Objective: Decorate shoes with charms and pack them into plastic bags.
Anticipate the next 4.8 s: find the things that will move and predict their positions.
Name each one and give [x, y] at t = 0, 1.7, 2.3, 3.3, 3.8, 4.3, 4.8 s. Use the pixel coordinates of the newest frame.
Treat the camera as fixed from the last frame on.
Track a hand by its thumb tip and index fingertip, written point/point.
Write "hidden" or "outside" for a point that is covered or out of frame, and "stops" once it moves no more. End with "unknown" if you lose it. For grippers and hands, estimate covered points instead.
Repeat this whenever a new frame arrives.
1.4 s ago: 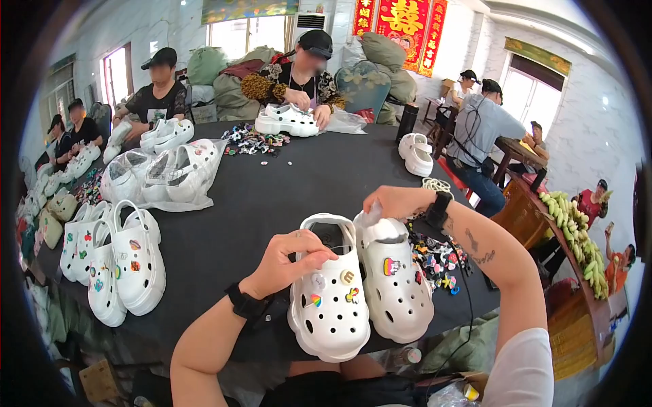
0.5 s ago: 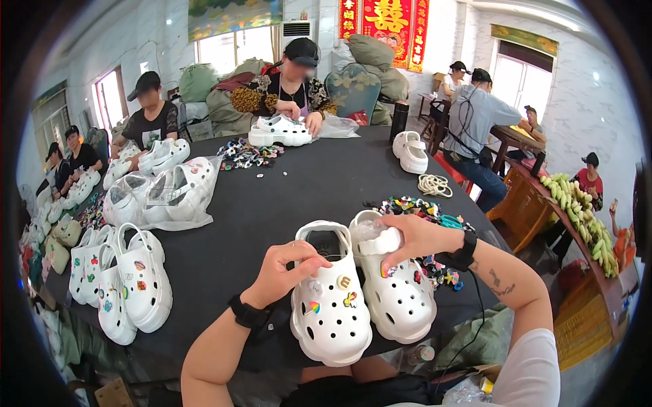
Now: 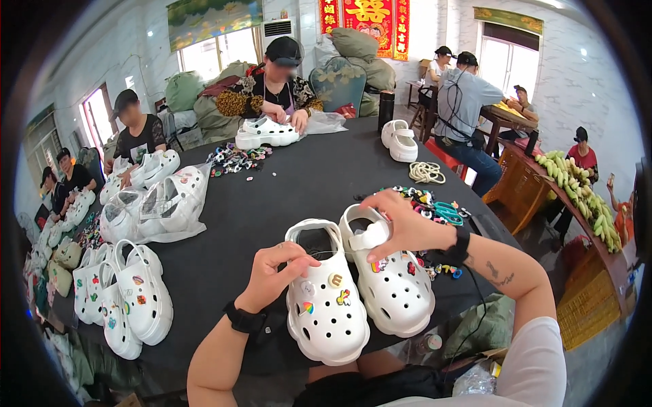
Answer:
white clog with letter E charm: [326, 299] [359, 296] [327, 316] [177, 275] stops
white clog with rainbow and red charms: [392, 277] [391, 274] [385, 278] [224, 261] stops
left hand: [305, 262]/[314, 264] [335, 285]/[328, 239] [379, 272]/[364, 248] [202, 245]/[191, 227] [110, 219]/[114, 234] [92, 272]/[94, 285] [120, 252]/[112, 258]
right hand: [372, 260]/[364, 211] [407, 315]/[412, 266] [415, 303]/[415, 260] [396, 313]/[402, 281] [397, 309]/[401, 290] [401, 304]/[402, 289] [403, 303]/[402, 289]

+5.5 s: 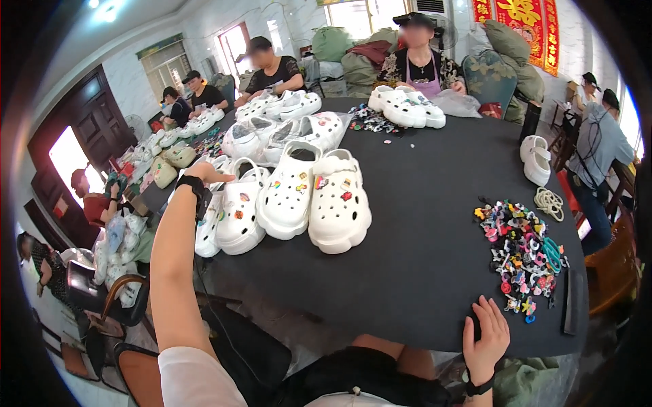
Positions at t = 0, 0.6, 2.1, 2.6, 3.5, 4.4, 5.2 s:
white clog with flip-flop charm: [209, 224] [206, 227] [398, 278] [424, 267] [415, 265] stops
white clog with durian charm: [241, 211] [235, 212] [449, 268] [473, 271] stops
left hand: [234, 176]/[209, 180] [212, 183]/[204, 182] [421, 223]/[400, 221] [446, 223]/[425, 221] [420, 242]/[412, 234] [425, 245]/[416, 233] [427, 245]/[416, 235]
right hand: [472, 321]/[478, 308] [471, 318]/[478, 304] [470, 319]/[486, 300] [479, 323]/[493, 297] [486, 327]/[498, 301] [518, 277]/[512, 267] [503, 284]/[502, 273]

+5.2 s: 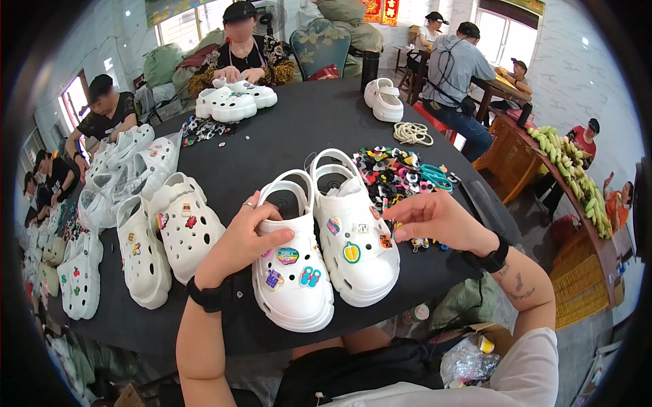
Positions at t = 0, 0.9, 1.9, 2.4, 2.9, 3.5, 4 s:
cupcake charm: [398, 228] [370, 247] stops
right hand: [397, 233]/[389, 223] [375, 247]/[371, 237] [370, 250]/[367, 184] [373, 237]/[368, 188] [410, 209]/[405, 204] [397, 209]/[395, 203] [397, 215]/[384, 210]

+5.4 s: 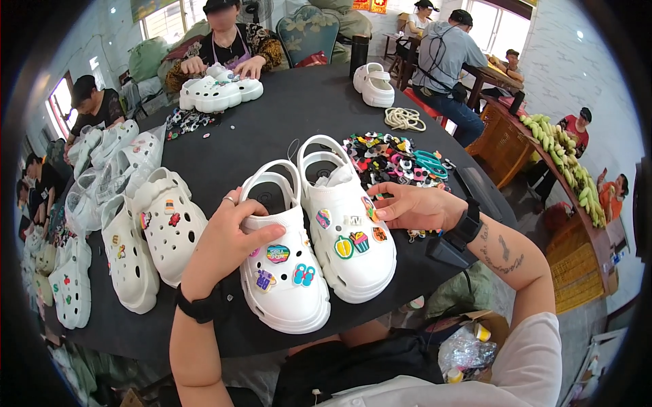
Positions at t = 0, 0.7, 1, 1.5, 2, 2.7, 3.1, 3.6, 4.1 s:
orange dinosaur charm: hidden hidden hidden hidden hidden [390, 190] [359, 211] [292, 250] [293, 250]
left hand: [275, 230]/[259, 219] [284, 232]/[264, 218] [278, 231]/[263, 217] [245, 196]/[247, 207] [248, 197]/[244, 175] [242, 200]/[239, 181] [278, 222]/[276, 217] [289, 251]/[288, 238] [292, 256]/[289, 244]
right hand: [376, 213]/[365, 194] [362, 219]/[354, 192] [376, 215]/[363, 187] [398, 190]/[394, 184] [401, 189]/[399, 183] [402, 187]/[383, 178] [375, 212]/[356, 202] [313, 251]/[297, 243] [304, 263]/[302, 243]

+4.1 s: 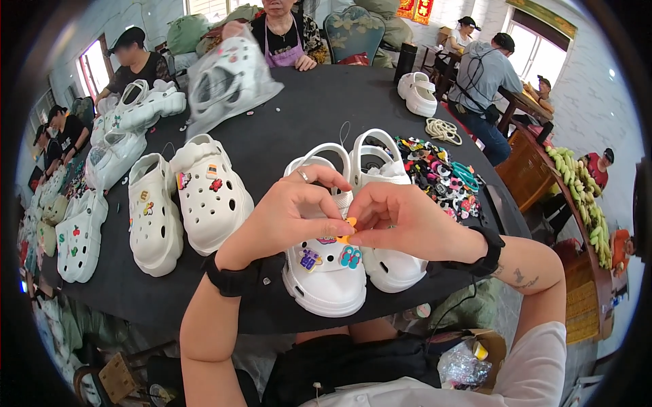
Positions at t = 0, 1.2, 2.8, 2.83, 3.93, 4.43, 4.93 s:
orange dinosaur charm: [346, 230] [343, 249] [332, 253] [333, 252] [328, 257] stops
left hand: [342, 236]/[340, 224] [335, 210]/[327, 212] [324, 176]/[331, 175] [325, 175]/[331, 174] [322, 176]/[324, 176] [316, 181]/[318, 190] [314, 183]/[315, 196]
right hand: [355, 244]/[354, 225] [351, 249]/[351, 239] [343, 245]/[337, 165] [343, 246]/[339, 165] [374, 254]/[366, 178] [452, 243]/[450, 233] [435, 199]/[432, 191]

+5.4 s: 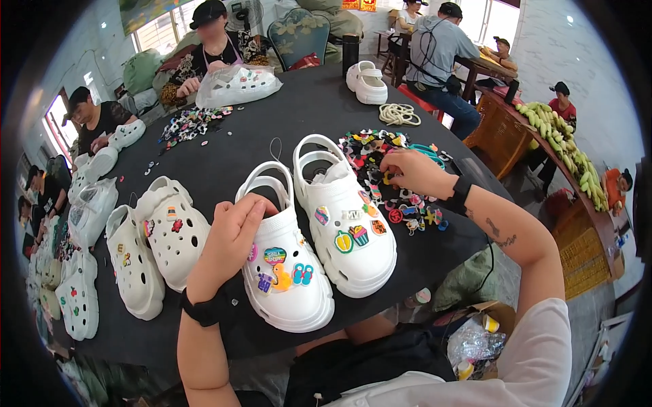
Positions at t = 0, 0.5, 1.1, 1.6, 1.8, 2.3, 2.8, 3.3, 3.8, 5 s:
yellow car charm: [388, 177] [375, 195] [364, 235] [361, 235] [317, 247] [301, 250] [292, 252] [289, 253] [285, 259] [364, 364]
left hand: [260, 206]/[269, 216] [259, 208]/[267, 217] [262, 207]/[268, 217] [265, 207]/[270, 216] [270, 213]/[273, 219] [277, 215]/[279, 221] [277, 214]/[277, 224] [277, 215]/[275, 230] [279, 221]/[270, 238] [276, 242]/[272, 222]
right hand: [392, 184]/[387, 170] [379, 205]/[387, 191] [368, 254]/[373, 236] [362, 249]/[351, 237] [330, 251]/[320, 240] [312, 250]/[309, 242] [305, 252]/[302, 245] [304, 256]/[289, 212] [297, 260]/[285, 229] [347, 356]/[336, 346]

